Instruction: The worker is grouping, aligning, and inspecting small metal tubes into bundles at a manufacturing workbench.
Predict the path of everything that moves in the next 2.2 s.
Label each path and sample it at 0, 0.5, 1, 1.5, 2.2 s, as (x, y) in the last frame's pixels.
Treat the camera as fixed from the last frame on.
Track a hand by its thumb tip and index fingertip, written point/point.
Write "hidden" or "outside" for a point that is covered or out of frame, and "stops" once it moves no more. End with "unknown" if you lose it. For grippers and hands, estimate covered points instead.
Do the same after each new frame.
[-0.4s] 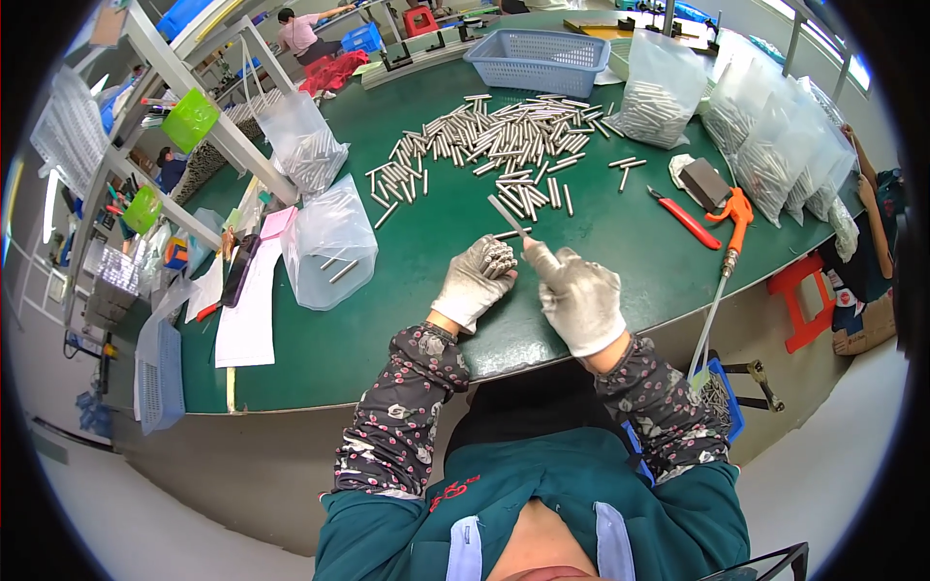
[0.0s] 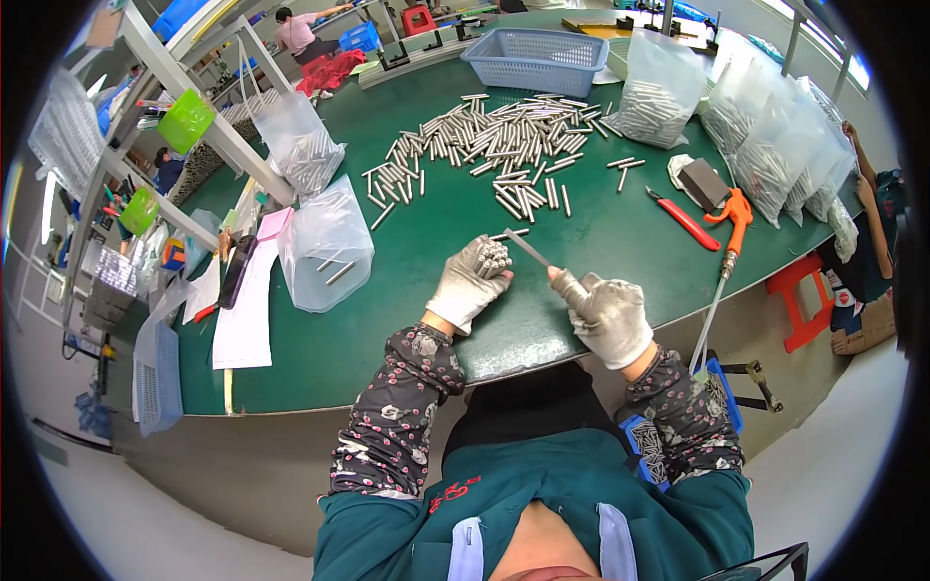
thin metal file with red handle: (548, 266) (590, 251) (603, 255) (603, 255) hidden
gray sanding sponge block: (705, 183) (705, 183) (692, 173) (508, 258) (512, 225)
right hand: (573, 301)/(549, 273) (605, 271)/(592, 249) (682, 193)/(707, 159) (529, 280)/(518, 227) (520, 256)/(521, 230)

